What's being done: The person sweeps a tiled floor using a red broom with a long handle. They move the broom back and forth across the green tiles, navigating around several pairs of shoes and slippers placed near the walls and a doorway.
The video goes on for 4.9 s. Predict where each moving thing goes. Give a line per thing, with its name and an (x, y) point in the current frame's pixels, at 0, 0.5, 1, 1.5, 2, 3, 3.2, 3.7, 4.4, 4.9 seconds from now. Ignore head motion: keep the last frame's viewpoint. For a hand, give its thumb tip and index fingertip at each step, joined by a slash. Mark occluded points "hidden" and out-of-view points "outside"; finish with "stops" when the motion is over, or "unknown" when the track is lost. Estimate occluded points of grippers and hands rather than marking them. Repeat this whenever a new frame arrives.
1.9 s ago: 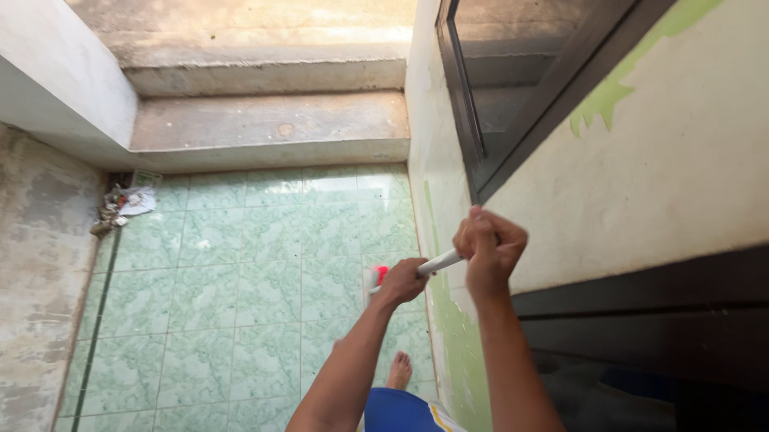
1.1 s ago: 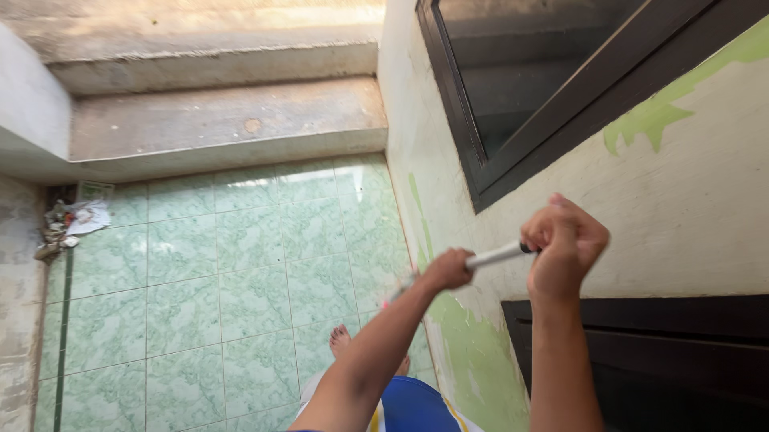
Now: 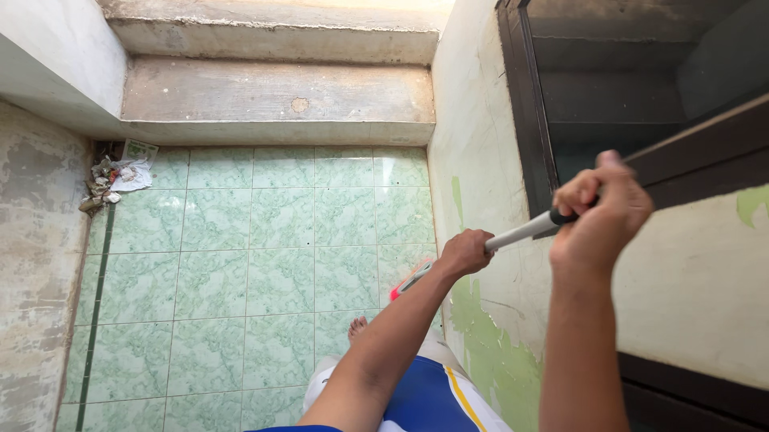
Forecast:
red broom with long handle: (483, 247) (427, 163) (521, 143) (438, 80) (496, 38) outside outside outside (314, 6) outside
left hand: (488, 251)/(490, 249) (421, 176)/(427, 173) (501, 179)/(515, 180) (426, 109)/(429, 106) (495, 92)/(505, 96) (437, 8)/(438, 5) (394, 6)/(395, 6) outside (327, 41)/(327, 39) (273, 23)/(253, 19)
right hand: (617, 154)/(601, 199) (547, 92)/(542, 131) (626, 12)/(617, 46) outside/(533, 14) outside outside outside outside outside outside

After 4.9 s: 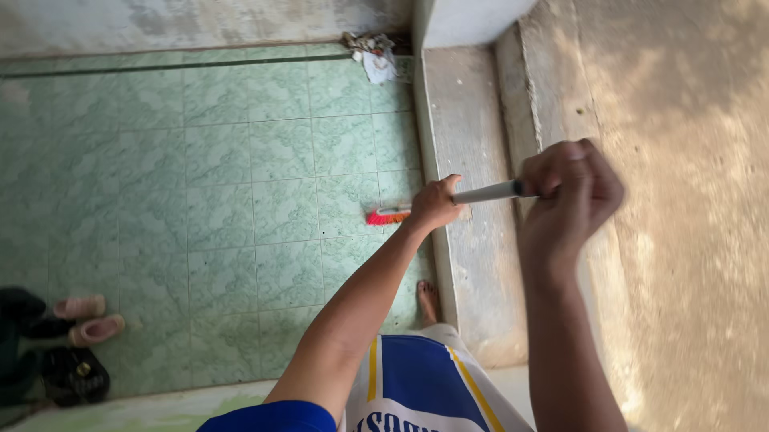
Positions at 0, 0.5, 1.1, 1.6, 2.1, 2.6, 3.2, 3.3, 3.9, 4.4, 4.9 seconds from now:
red broom with long handle: (458, 198) (462, 247) (409, 270) (372, 266) (349, 353) (369, 260) (356, 275) (353, 303) (342, 267) (298, 336) (269, 314)
left hand: (457, 199)/(459, 177) (452, 242)/(451, 229) (405, 257)/(403, 249) (375, 235)/(367, 228) (354, 323)/(348, 314) (368, 236)/(366, 225) (353, 239)/(347, 239) (350, 263)/(344, 265) (343, 227)/(343, 220) (307, 291)/(304, 286) (283, 268)/(281, 254)
right hand: (576, 148)/(556, 189) (525, 149)/(522, 165) (415, 237)/(447, 252) (360, 264)/(403, 286) (313, 343)/(349, 324) (342, 251)/(386, 234) (328, 206)/(370, 216) (321, 250)/(364, 246) (292, 300)/(347, 290) (205, 318)/(274, 303) (180, 373)/(237, 351)

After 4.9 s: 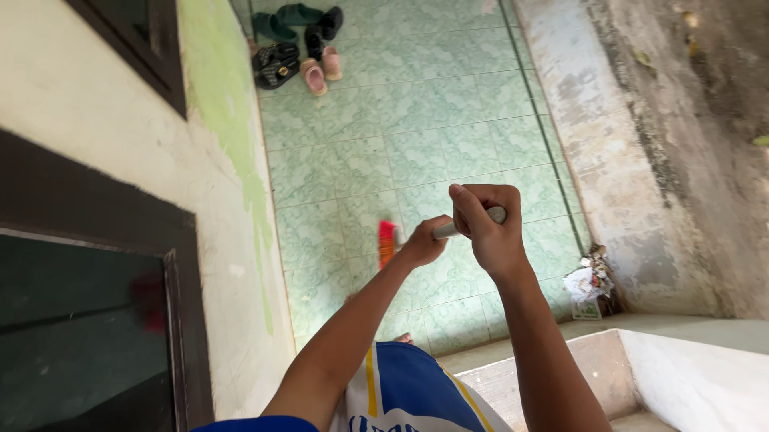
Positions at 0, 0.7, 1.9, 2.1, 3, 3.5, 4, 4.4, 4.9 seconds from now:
red broom with long handle: (437, 233) (387, 214) (413, 160) (443, 140) (377, 81) (418, 46) (356, 58) (405, 40) (388, 1)
left hand: (446, 233)/(457, 229) (394, 221)/(395, 215) (412, 179)/(417, 177) (440, 164)/(449, 159) (376, 115)/(379, 117) (421, 91)/(429, 92) (370, 96)/(375, 90) (419, 83)/(435, 80) (403, 51)/(415, 46)
right hand: (456, 188)/(476, 228) (427, 141)/(447, 182) (449, 78)/(466, 113) (461, 62)/(482, 100) outside/(417, 5) outside outside outside outside

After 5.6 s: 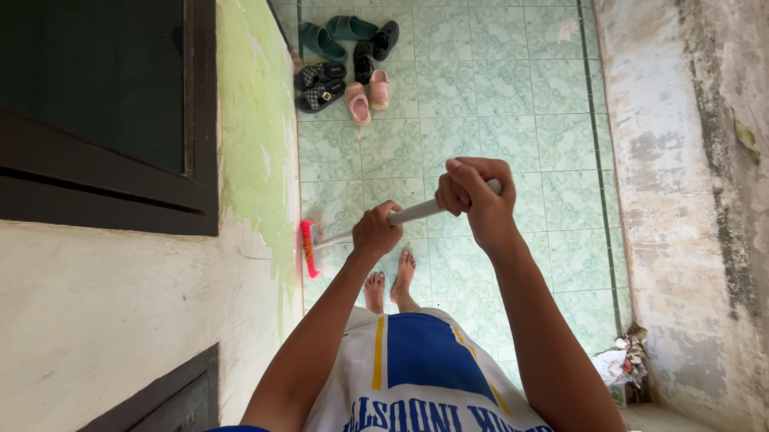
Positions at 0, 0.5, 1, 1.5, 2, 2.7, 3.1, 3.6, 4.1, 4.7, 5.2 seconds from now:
red broom with long handle: (394, 217) (484, 225) (495, 201) (384, 200) (355, 158) (504, 125) (489, 143) (439, 74) (336, 40) (427, 13) (410, 49)
left hand: (394, 221)/(400, 215) (488, 228)/(497, 227) (502, 208)/(508, 206) (397, 198)/(399, 198) (368, 161)/(369, 158) (507, 142)/(511, 139) (486, 160)/(491, 155) (447, 99)/(447, 100) (353, 64)/(355, 61) (444, 58)/(449, 55) (423, 93)/(431, 85)
right hand: (452, 163)/(473, 202) (544, 171)/(557, 222) (547, 129)/(554, 180) (458, 97)/(485, 133) (394, 67)/(416, 107) (595, 6)/(611, 68) (586, 37)/(605, 87) outside outside outside outside

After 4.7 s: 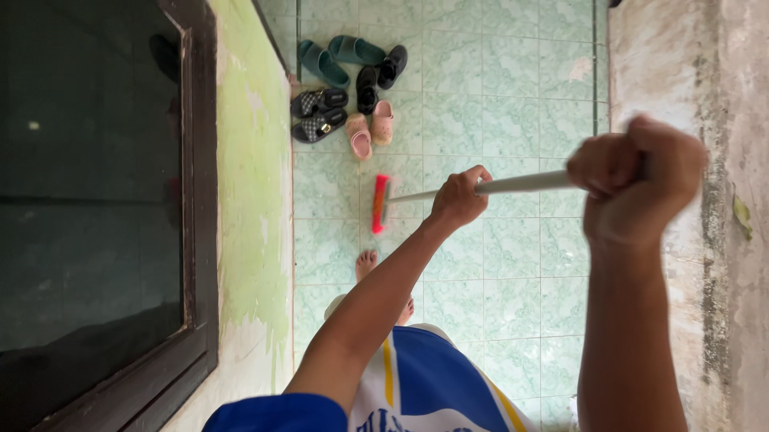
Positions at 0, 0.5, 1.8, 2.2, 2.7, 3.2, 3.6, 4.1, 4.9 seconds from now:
red broom with long handle: (481, 187) (454, 209) (573, 142) (550, 141) (610, 124) (654, 129) (666, 272) outside outside
left hand: (480, 188)/(486, 186) (451, 210)/(461, 203) (543, 162)/(549, 157) (517, 155)/(521, 154) (575, 163)/(568, 157) (600, 173)/(599, 174) (598, 303)/(577, 295) outside outside
right hand: (652, 124)/(638, 184) (570, 163)/(573, 214) outside/(755, 109) (759, 53)/(744, 106) outside outside outside outside outside

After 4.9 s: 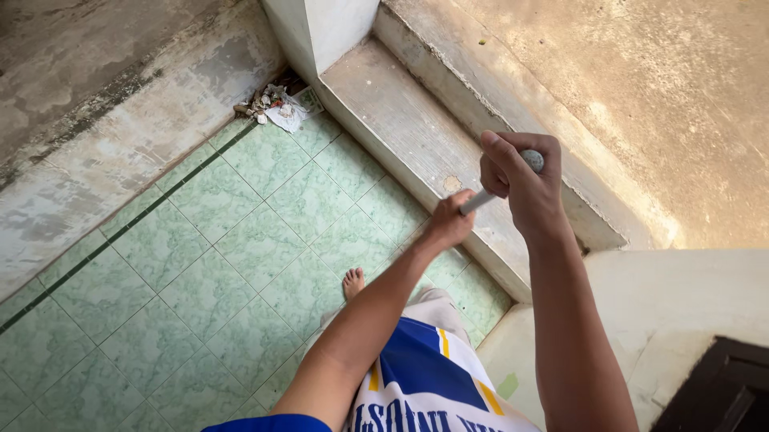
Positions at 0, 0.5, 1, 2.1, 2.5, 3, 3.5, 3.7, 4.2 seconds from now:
red broom with long handle: (466, 208) (464, 91) (489, 110) (412, 209) (347, 186) (343, 194) (353, 190) (339, 162) (362, 241)
left hand: (471, 207)/(476, 205) (452, 105)/(452, 99) (472, 120)/(469, 118) (414, 198)/(414, 195) (346, 165)/(346, 163) (334, 188)/(335, 190) (337, 186)/(327, 179) (318, 154)/(309, 150) (344, 236)/(335, 238)
right hand: (492, 138)/(487, 161) outside/(558, 24) outside/(529, 23) (385, 129)/(418, 149) (335, 130)/(367, 158) (250, 78)/(296, 86) (304, 162)/(347, 140) (311, 147)/(356, 120) (276, 209)/(322, 178)

